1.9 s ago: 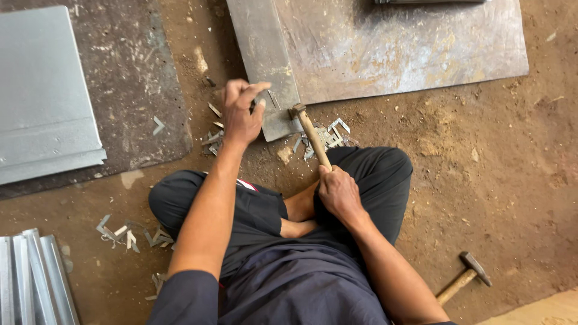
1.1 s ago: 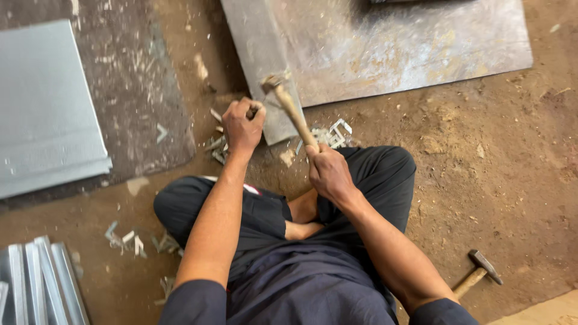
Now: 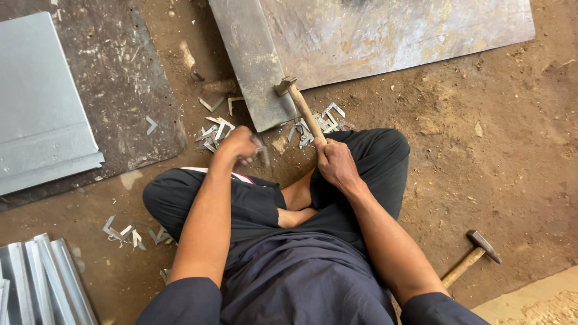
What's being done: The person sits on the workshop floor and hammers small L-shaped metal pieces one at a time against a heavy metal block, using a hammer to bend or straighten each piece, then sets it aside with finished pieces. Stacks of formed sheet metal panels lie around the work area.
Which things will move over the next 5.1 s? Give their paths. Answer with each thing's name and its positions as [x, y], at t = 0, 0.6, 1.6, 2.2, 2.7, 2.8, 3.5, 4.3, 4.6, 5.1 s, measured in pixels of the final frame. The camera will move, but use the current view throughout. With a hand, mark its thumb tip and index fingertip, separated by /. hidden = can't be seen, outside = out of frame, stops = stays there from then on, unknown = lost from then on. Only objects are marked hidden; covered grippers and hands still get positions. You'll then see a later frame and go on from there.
wooden-handled hammer: [303, 109] [301, 116] [299, 116] [308, 121] [297, 117] [299, 111] [295, 103] [300, 111] [302, 121] [302, 128]
bright silver L-shaped metal piece: hidden hidden [207, 93] [272, 102] [273, 105] [273, 101] [272, 102] [267, 96] stops
left hand: [251, 149]/[258, 148] [264, 166]/[261, 163] [220, 98]/[214, 95] [261, 110]/[255, 106] [263, 110]/[253, 107] [265, 112]/[254, 109] [263, 108]/[254, 105] [257, 98]/[248, 99] [257, 99]/[250, 99] [256, 101]/[255, 95]
right hand: [317, 141]/[323, 155] [311, 149]/[315, 159] [308, 145]/[313, 160] [318, 158]/[320, 169] [312, 155]/[319, 163] [314, 147]/[319, 157] [309, 137]/[319, 149] [313, 147]/[319, 158] [315, 150]/[321, 161] [318, 170]/[318, 168]

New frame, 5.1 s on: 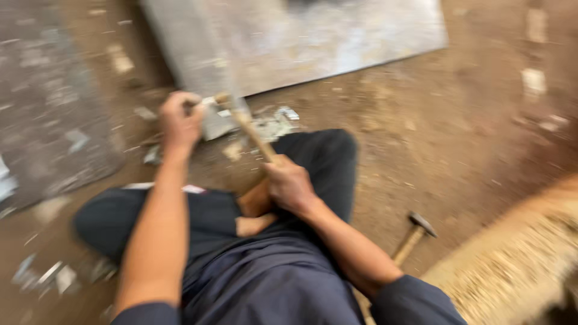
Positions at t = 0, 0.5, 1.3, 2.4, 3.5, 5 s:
wooden-handled hammer: [252, 134] [249, 129] [249, 130] [254, 122] [255, 130] [240, 113]
bright silver L-shaped metal piece: [213, 102] [230, 146] hidden hidden hidden hidden
brownish L-shaped metal piece: hidden hidden hidden [210, 102] [216, 101] [220, 111]
left hand: [200, 107]/[198, 101] [219, 149]/[219, 146] [165, 153]/[137, 138] [197, 101]/[190, 96] [199, 103]/[197, 98] [222, 122]/[184, 94]
right hand: [272, 174]/[271, 172] [262, 160]/[274, 176] [263, 160]/[273, 174] [270, 152]/[282, 165] [273, 162]/[282, 173] [258, 145]/[268, 155]

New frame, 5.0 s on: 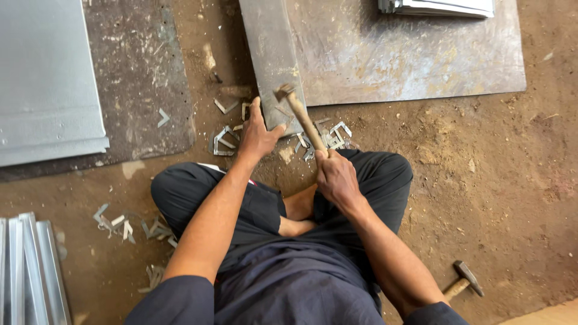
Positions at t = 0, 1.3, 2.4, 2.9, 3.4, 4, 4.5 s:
wooden-handled hammer: [304, 120] [314, 126] [314, 128] [313, 126] [315, 124] [317, 124] [324, 124]
tarnished L-shaped metal strip: [224, 109] [227, 110] hidden hidden [159, 107] stops
brass-tinted L-shaped metal piece: [245, 107] [245, 107] [245, 107] [245, 107] [245, 107] [290, 107] [287, 107]
left hand: [283, 126]/[256, 95] [218, 111]/[218, 94] [218, 105]/[220, 99] [178, 93]/[168, 92] [236, 111]/[229, 111] [275, 109]/[274, 105] [276, 106]/[274, 104]
right hand: [315, 153]/[321, 165] [324, 156]/[331, 171] [324, 156]/[330, 171] [324, 155]/[328, 168] [325, 152]/[331, 168] [326, 152]/[330, 167] [330, 163]/[332, 179]

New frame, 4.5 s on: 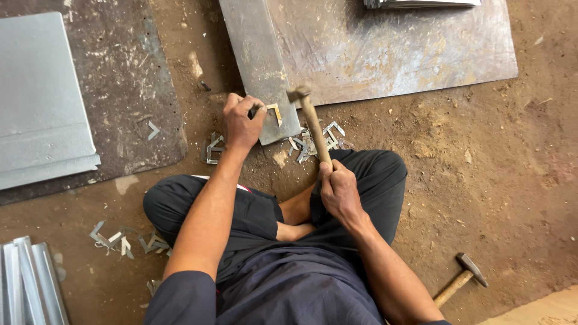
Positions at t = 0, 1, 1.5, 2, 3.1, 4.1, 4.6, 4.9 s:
wooden-handled hammer: [313, 125] [304, 146] [307, 141] [302, 127] [306, 134] [307, 132] stops
left hand: [263, 109]/[262, 108] [264, 112]/[268, 106] [263, 122]/[238, 97] [266, 126]/[258, 114] [228, 152]/[224, 144] [264, 123]/[269, 114] [261, 116]/[259, 112] [260, 115]/[258, 113]
right hand: [322, 164]/[325, 180] [319, 179]/[325, 190] [316, 177]/[322, 187] [313, 158]/[320, 169] [316, 163]/[324, 178] stops

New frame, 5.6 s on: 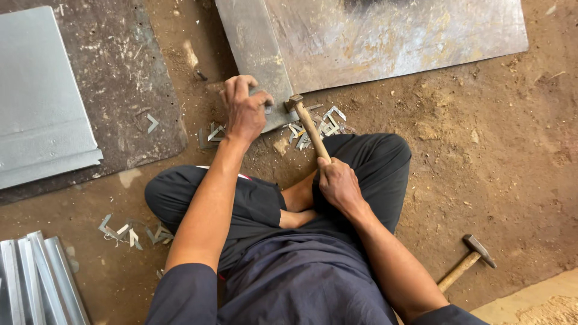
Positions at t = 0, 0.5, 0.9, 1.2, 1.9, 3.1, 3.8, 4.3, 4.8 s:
wooden-handled hammer: [310, 128] [306, 123] [295, 118] [296, 102] [303, 114] [306, 125] [291, 100] [307, 97] [306, 116]
gray L-shaped metal piece: [269, 107] [269, 103] [268, 103] [270, 102] [281, 146] hidden hidden hidden hidden
silver and gold L-shaped metal piece: [238, 122] [238, 122] [238, 122] [238, 122] [238, 122] [270, 95] [273, 95] [271, 94] [266, 88]
left hand: [261, 98]/[269, 102] [262, 109]/[252, 108] [262, 107]/[253, 113] [263, 110]/[254, 115] [281, 154]/[277, 150] [258, 104]/[254, 103] [261, 103]/[255, 102] [256, 95]/[253, 86] [259, 96]/[252, 95]
right hand: [321, 160]/[326, 171] [316, 159]/[324, 171] [311, 153]/[318, 163] [309, 141]/[315, 148] [316, 145]/[325, 159] [316, 154]/[326, 168] [307, 134]/[314, 146] [317, 132]/[323, 143] [318, 150]/[325, 165]

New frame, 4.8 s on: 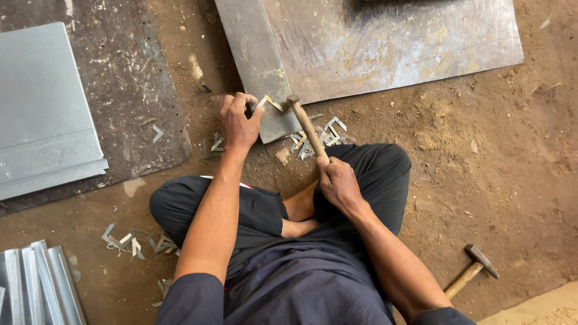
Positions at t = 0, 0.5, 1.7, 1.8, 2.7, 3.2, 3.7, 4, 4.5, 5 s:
wooden-handled hammer: [307, 127] [300, 120] [309, 126] [309, 126] [309, 126] [310, 127] [310, 132] [302, 133] [294, 121] [307, 133]
steel L-shaped metal piece: hidden hidden [219, 146] [220, 145] [226, 136] [269, 124] [272, 110] [272, 109] [274, 113] [270, 108]
left hand: [261, 108]/[254, 107] [259, 108]/[255, 108] [269, 154]/[266, 151] [246, 140]/[246, 134] [220, 133]/[214, 131] [274, 129]/[273, 119] [264, 118]/[253, 113] [264, 117]/[256, 119] [264, 116]/[256, 118] [264, 111]/[266, 95]
right hand: [319, 161]/[326, 175] [311, 153]/[320, 163] [321, 154]/[328, 169] [321, 154]/[328, 169] [320, 155]/[326, 169] [320, 155]/[329, 170] [318, 166]/[327, 180] [316, 166]/[322, 178] [306, 152]/[314, 162] [318, 162]/[326, 176]

